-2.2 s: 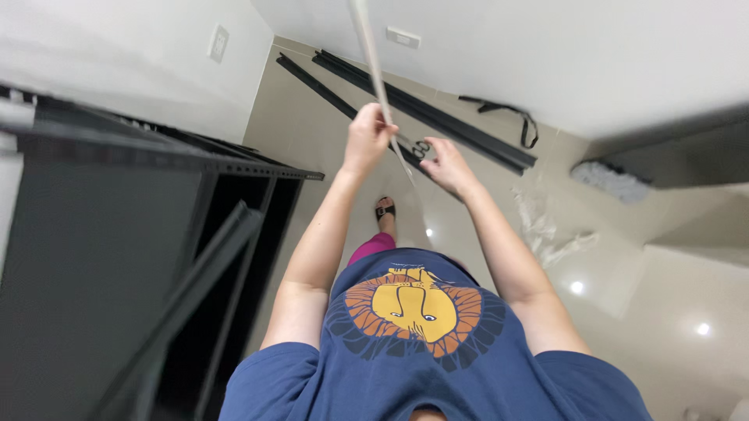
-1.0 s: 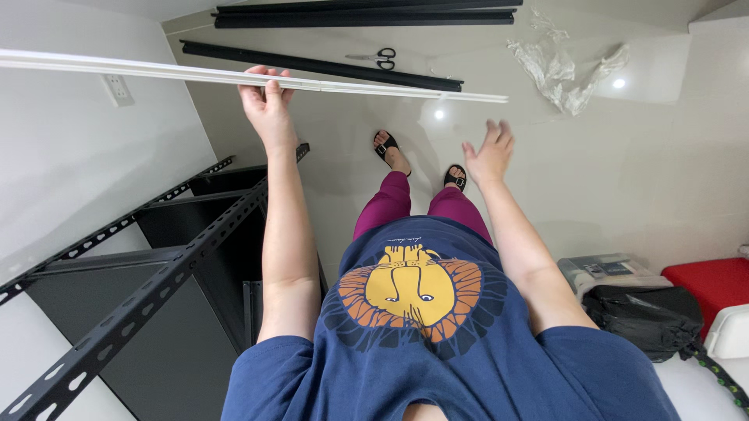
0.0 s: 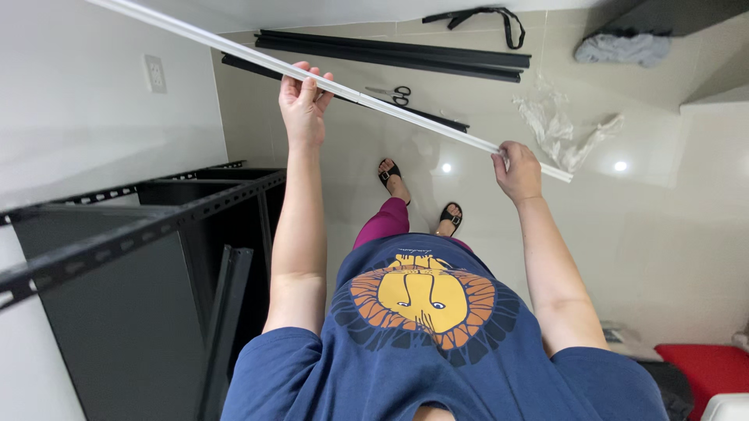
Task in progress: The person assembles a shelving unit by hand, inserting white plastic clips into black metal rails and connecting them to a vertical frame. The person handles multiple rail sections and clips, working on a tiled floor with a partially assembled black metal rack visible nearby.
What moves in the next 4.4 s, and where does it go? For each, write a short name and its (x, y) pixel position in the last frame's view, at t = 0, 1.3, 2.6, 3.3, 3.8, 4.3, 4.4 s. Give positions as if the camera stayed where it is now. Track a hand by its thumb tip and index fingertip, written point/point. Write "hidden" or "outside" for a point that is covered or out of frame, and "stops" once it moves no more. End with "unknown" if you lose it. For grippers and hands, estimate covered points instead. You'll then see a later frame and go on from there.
long white curtain rail: (293, 72) (423, 151) (418, 155) (429, 149) (422, 160) (401, 169) (391, 170)
left hand: (310, 76)/(304, 65) (429, 171)/(460, 143) (389, 156)/(413, 121) (464, 187)/(462, 170) (454, 199)/(454, 170) (391, 161)/(382, 134) (367, 153)/(360, 130)
right hand: (493, 156)/(500, 148) (558, 238)/(563, 233) (579, 251)/(579, 243) (515, 242)/(506, 255) (517, 261)/(510, 263) (532, 262)/(528, 264) (543, 265)/(541, 267)

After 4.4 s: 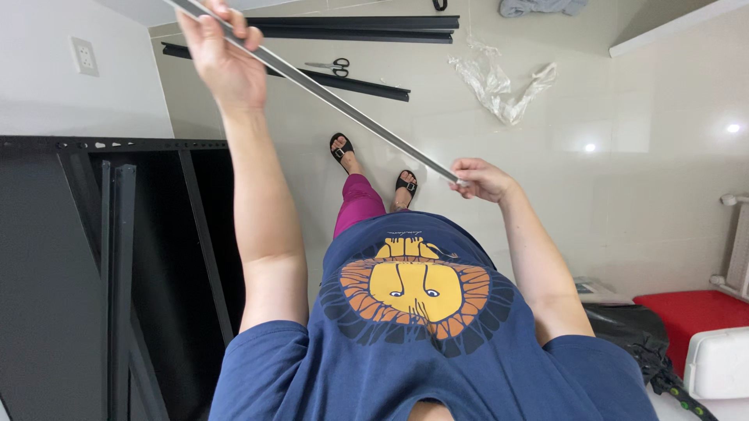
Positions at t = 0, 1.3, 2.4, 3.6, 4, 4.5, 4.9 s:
long white curtain rail: (252, 49) outside outside outside outside outside outside
small white rail end piece: (461, 182) hidden hidden outside outside outside outside
left hand: (204, 13)/outside (257, 42)/(255, 34) outside outside outside outside outside
right hand: (457, 174)/(456, 178) outside outside outside outside outside outside

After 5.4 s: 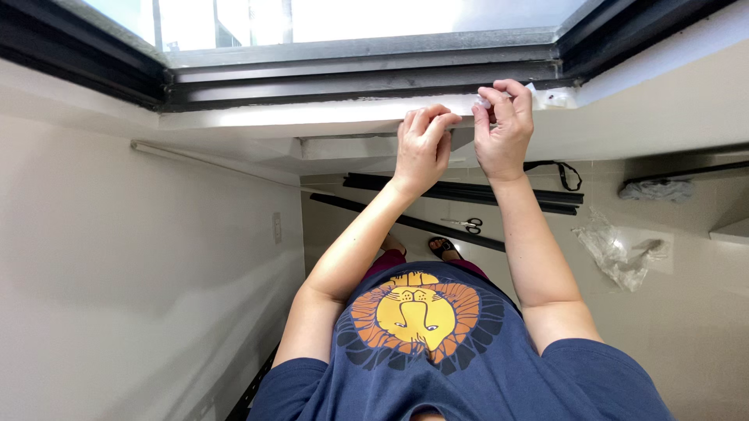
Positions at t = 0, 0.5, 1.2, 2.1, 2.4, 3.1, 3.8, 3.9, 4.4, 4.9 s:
left hand: (443, 133)/(456, 119) (446, 152)/(457, 141) (486, 229)/(471, 218) (489, 287)/(486, 282) (486, 272)/(486, 265) (498, 245)/(503, 243) (497, 251)/(503, 249) (498, 249)/(504, 246) (513, 252)/(512, 245) (515, 247)/(517, 245)
right hand: (475, 105)/(480, 92) (491, 117)/(495, 112) (569, 257)/(570, 243) (556, 310)/(551, 301) (547, 281)/(547, 278) (519, 251)/(517, 248) (546, 245)/(549, 241) (548, 245)/(549, 241) (578, 244)/(583, 239) (566, 243)/(569, 239)

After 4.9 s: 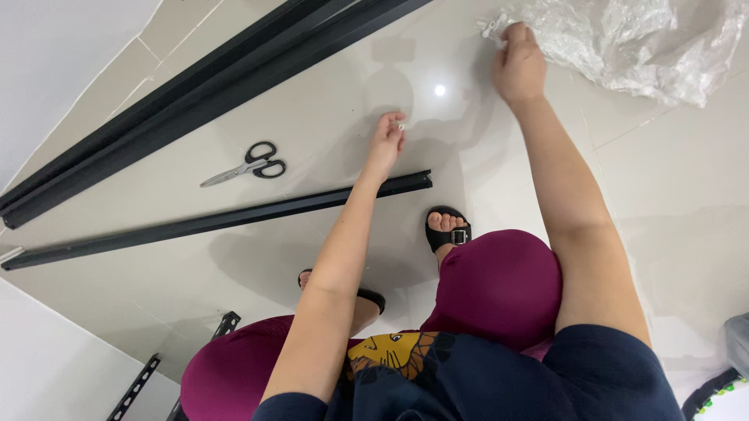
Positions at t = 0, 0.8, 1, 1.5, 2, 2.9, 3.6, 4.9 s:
handful of small white plastic clips: (400, 126) (399, 132) (411, 125) (398, 113) (390, 127) (382, 152) hidden outside
left hand: (400, 128)/(404, 121) (394, 114)/(404, 119) (396, 108)/(415, 107) (381, 97)/(399, 97) (379, 108)/(391, 115) (367, 137)/(384, 133) (320, 163)/(331, 180) outside
right hand: (504, 52)/(506, 38) (507, 48)/(507, 38) (480, 70)/(475, 63) (461, 76)/(459, 56) unknown

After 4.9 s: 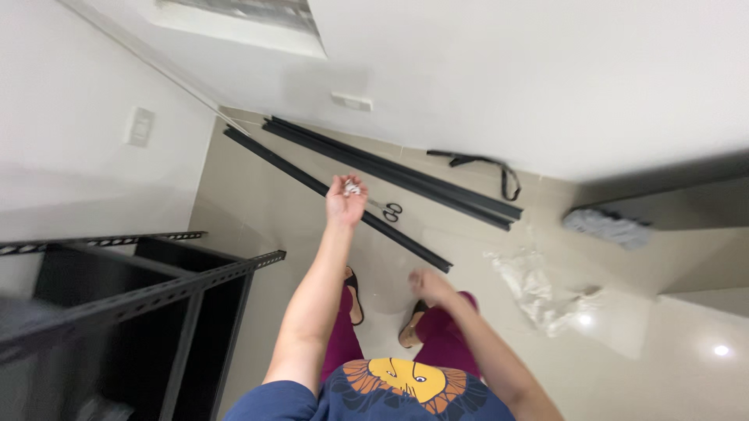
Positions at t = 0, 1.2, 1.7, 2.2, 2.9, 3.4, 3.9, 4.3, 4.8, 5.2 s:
handful of small white plastic clips: (351, 187) hidden outside outside outside outside hidden hidden hidden hidden
left hand: (337, 177)/(345, 178) outside outside outside outside (407, 146)/(412, 152) (470, 295)/(465, 298) (495, 344)/(490, 340) (509, 308)/(507, 303) (507, 270)/(511, 262)
right hand: (414, 280)/(411, 277) (379, 220)/(383, 214) (383, 213)/(388, 210) (399, 230)/(405, 229) (393, 231)/(398, 232) (397, 249)/(403, 249) (478, 390)/(479, 387) outside (500, 339)/(499, 334) (527, 331)/(548, 336)

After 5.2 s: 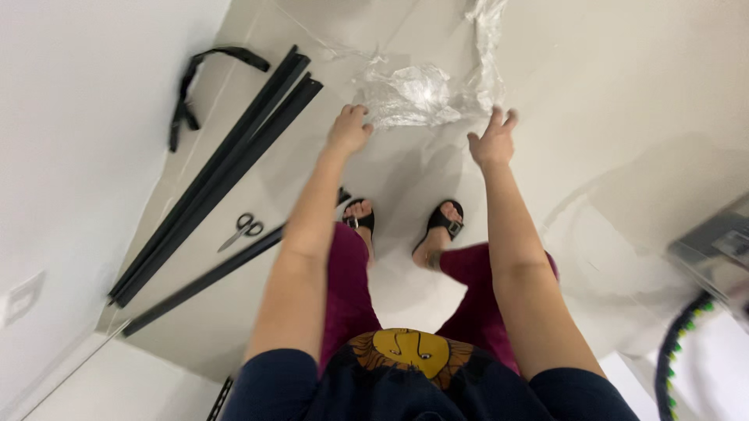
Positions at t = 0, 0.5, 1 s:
black-handled scissors: (242, 230) (242, 230) (250, 210)
left hand: (369, 126)/(362, 110) (282, 195)/(263, 186) (285, 201)/(272, 201)
right hand: (470, 137)/(495, 107) (351, 161)/(338, 150) (365, 149)/(352, 140)

